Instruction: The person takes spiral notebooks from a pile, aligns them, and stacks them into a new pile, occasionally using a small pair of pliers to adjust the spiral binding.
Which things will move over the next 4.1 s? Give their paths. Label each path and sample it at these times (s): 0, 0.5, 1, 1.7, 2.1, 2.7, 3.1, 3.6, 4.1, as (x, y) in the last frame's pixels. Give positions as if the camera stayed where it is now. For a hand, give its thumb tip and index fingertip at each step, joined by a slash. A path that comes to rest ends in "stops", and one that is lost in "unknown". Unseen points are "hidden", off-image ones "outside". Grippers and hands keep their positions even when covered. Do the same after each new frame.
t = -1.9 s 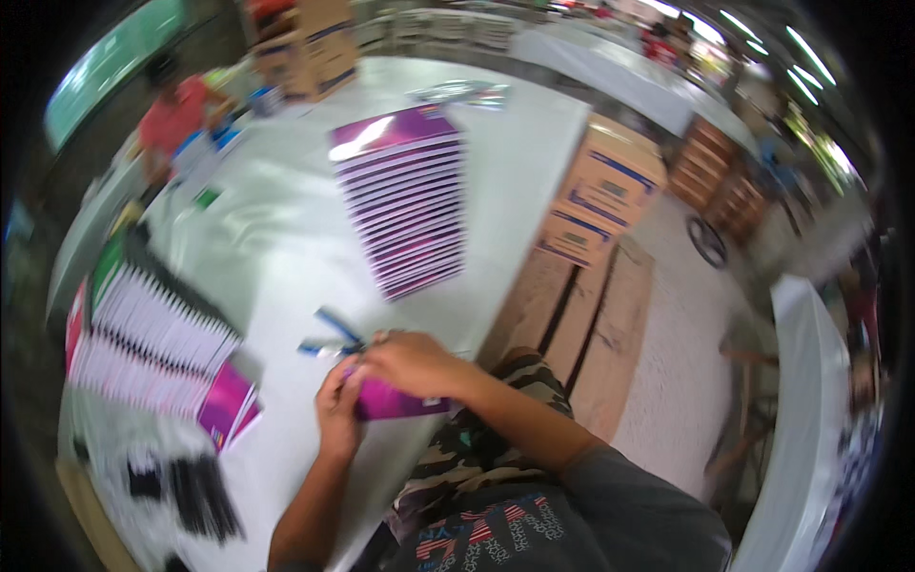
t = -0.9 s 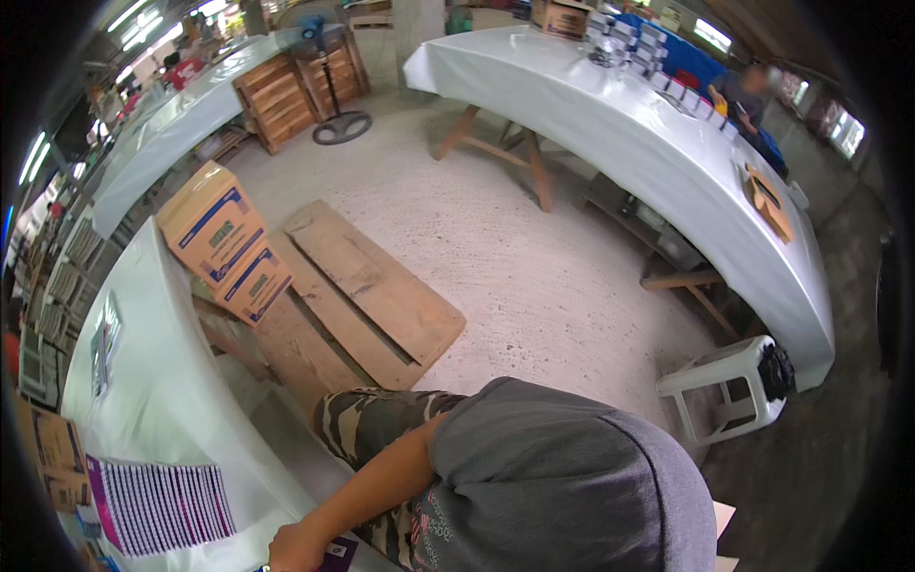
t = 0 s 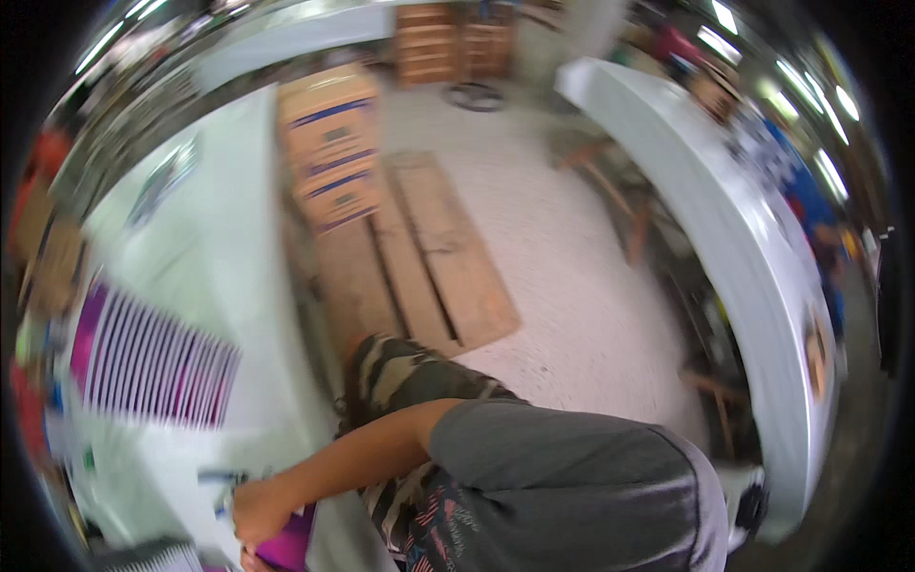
purple spiral notebook: (287, 541) (270, 534) (262, 538) (271, 532) (272, 532) (274, 536) (280, 539) (246, 521) (307, 475)
left hand: (249, 557)/(246, 545) (242, 552)/(237, 544) (238, 547)/(228, 537) (244, 543)/(236, 534) (248, 548)/(241, 541) (249, 553)/(243, 548) (258, 549)/(251, 553) (265, 554)/(261, 555) (243, 471)/(221, 476)
right hand: (257, 551)/(260, 531) (239, 543)/(237, 532) (233, 538)/(228, 532) (239, 538)/(235, 531) (247, 541)/(236, 533) (247, 548)/(242, 539) (255, 549)/(247, 543) (208, 479)/(197, 451) (237, 452)/(231, 438)

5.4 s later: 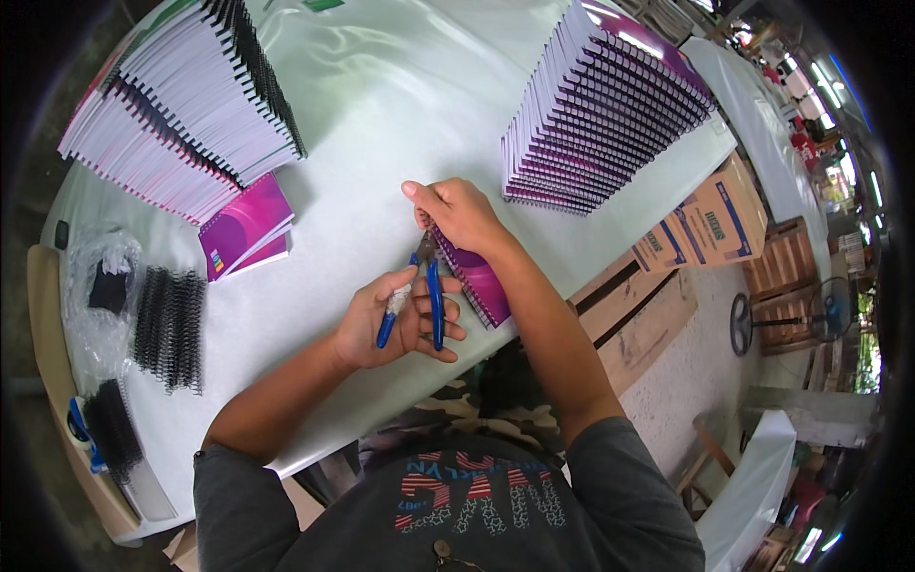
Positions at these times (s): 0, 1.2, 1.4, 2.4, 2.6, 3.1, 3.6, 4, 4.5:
purple spiral notebook: (479, 277) (479, 277) (478, 277) (477, 278) (470, 276) (470, 284) (510, 276) (689, 149) (658, 52)
blue-handled pliers: (417, 290) (404, 283) (403, 282) (345, 260) stops
left hand: (408, 263)/(458, 284) (405, 242)/(417, 286) (404, 244)/(419, 289) (428, 237)/(419, 219) (399, 220)/(397, 200) (68, 270)/(41, 287) (473, 311)/(475, 278) (593, 108)/(600, 39) (661, 77)/(661, 60)
right hand: (404, 189)/(428, 226) (399, 216)/(419, 226) (401, 214)/(420, 226) (414, 200)/(400, 172) (412, 207)/(394, 182) (397, 242)/(384, 221) (598, 188)/(592, 171) (709, 197)/(731, 165) (670, 83)/(677, 75)

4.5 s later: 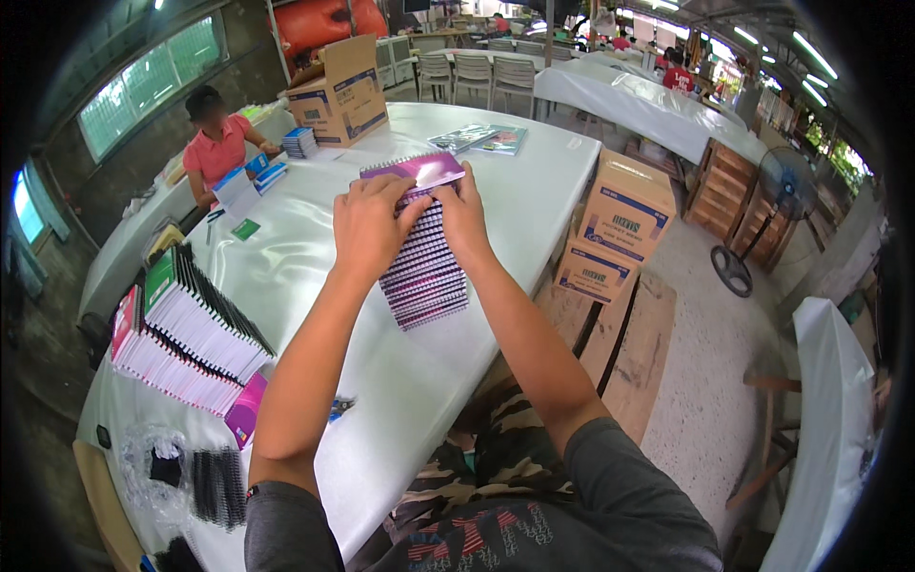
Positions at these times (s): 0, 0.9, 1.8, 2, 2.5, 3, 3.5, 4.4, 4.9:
purple spiral notebook: (415, 173) (396, 182) stops
purple spiral notebook: (246, 406) (246, 406) (246, 406) (246, 406) (246, 406) (246, 406) (253, 399) (352, 391) (363, 396)
left hand: (411, 198)/(408, 184) (352, 201)/(332, 192) outside outside outside (271, 451)/(256, 435) (264, 429)/(262, 409) (337, 406)/(324, 386) (347, 408)/(337, 395)
right hand: (438, 184)/(455, 165) (559, 407)/(500, 383) outside outside outside (546, 555)/outside (389, 418)/(369, 423) (369, 388)/(359, 374) (375, 398)/(366, 383)

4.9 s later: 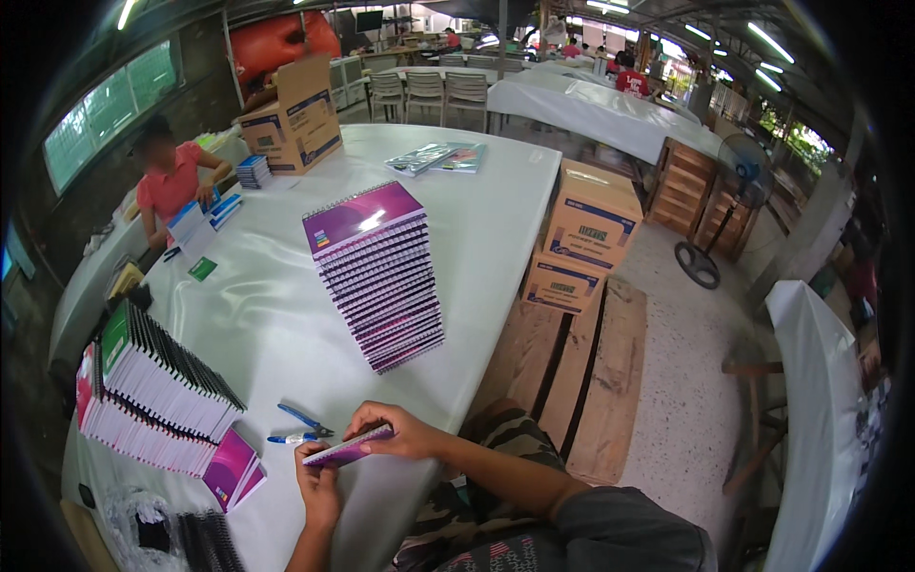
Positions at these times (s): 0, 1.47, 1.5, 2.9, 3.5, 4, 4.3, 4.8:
left hand: (332, 461)/(319, 448) (205, 528)/(201, 530) (205, 526)/(201, 528) (292, 427)/(298, 446) (308, 430)/(301, 444) (300, 447)/(292, 443) (299, 452)/(295, 442) (302, 464)/(292, 448)
right hand: (362, 450)/(349, 434) (361, 450)/(341, 442) (361, 450)/(342, 441) (364, 439)/(349, 425) (368, 432)/(354, 417) (359, 445)/(338, 428) (357, 448)/(334, 433) (357, 451)/(333, 438)

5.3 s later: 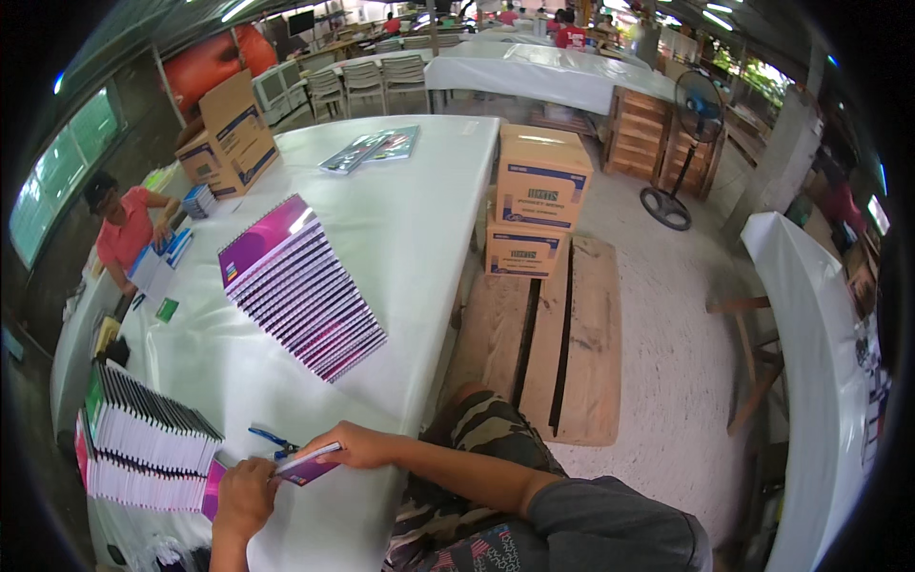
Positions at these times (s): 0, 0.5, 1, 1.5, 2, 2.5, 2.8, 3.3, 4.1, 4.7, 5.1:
purple spiral notebook: (307, 463) (308, 466) (310, 465) (315, 466) (333, 504) (337, 505) (343, 499) (342, 505) (340, 449) (314, 455) (336, 466)
black spiral coil: (272, 475) (272, 477) (274, 476) (277, 477) (279, 497) (282, 501) (285, 495) (313, 502) (287, 470) (311, 442) (325, 428)
left hand: (280, 484)/(268, 470) (283, 481)/(273, 471) (283, 481)/(272, 466) (296, 496)/(279, 471) (322, 494)/(223, 481) (349, 516)/(276, 515) (393, 528)/(315, 506) (368, 497)/(278, 498) (334, 459)/(330, 444) (401, 487)/(340, 441) (357, 493)/(318, 449)
right hand: (323, 463)/(299, 455) (323, 463)/(301, 457) (326, 463)/(300, 455) (330, 467)/(301, 457) (350, 501)/(308, 492) (355, 503)/(320, 492) (355, 496)/(316, 479) (356, 507)/(307, 483) (335, 458)/(324, 430) (349, 458)/(327, 443) (333, 499)/(304, 430)

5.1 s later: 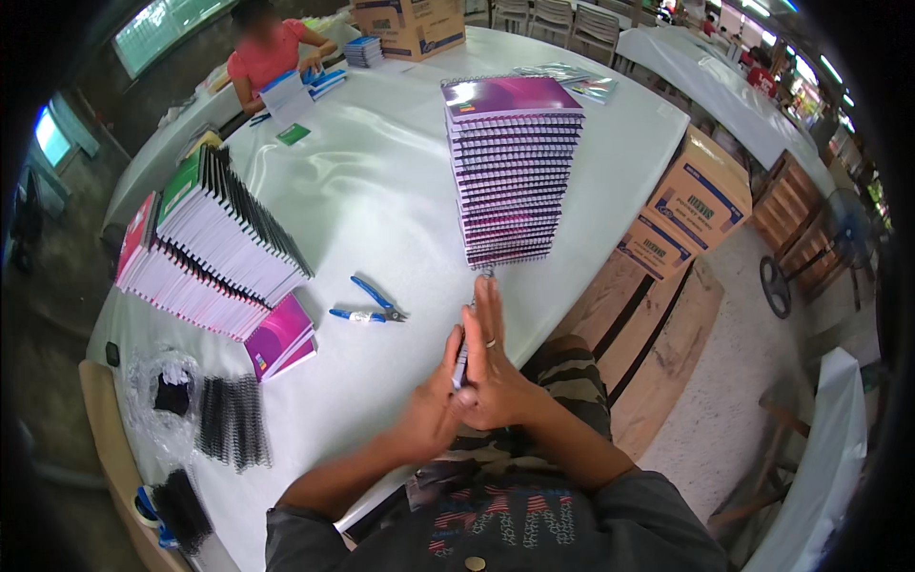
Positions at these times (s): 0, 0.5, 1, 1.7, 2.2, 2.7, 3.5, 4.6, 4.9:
purple spiral notebook: (463, 357) (462, 357) (464, 368) (457, 359) (456, 361) (455, 376) (512, 366) (495, 360) (494, 362)
blue-handled pliers: (370, 305) (370, 305) (370, 305) (370, 305) (370, 305) (370, 305) (378, 302) (430, 369) (436, 371)
black spiral coil: (473, 312) (444, 324) (455, 330) (463, 325) (461, 335) (462, 348) (492, 366) (481, 361) (482, 363)
left hand: (469, 394)/(443, 330) (428, 329)/(429, 323) (429, 331)/(431, 315) (427, 331)/(437, 319) (432, 342)/(439, 328) (434, 355)/(427, 346) (383, 319)/(362, 298) (418, 351)/(461, 363) (425, 349)/(469, 364)
right hand: (438, 390)/(459, 304) (446, 319)/(449, 318) (447, 352)/(449, 337) (450, 336)/(452, 318) (449, 347)/(455, 330) (450, 363)/(454, 343) (441, 305)/(474, 315) (437, 306)/(454, 325) (435, 309)/(461, 326)

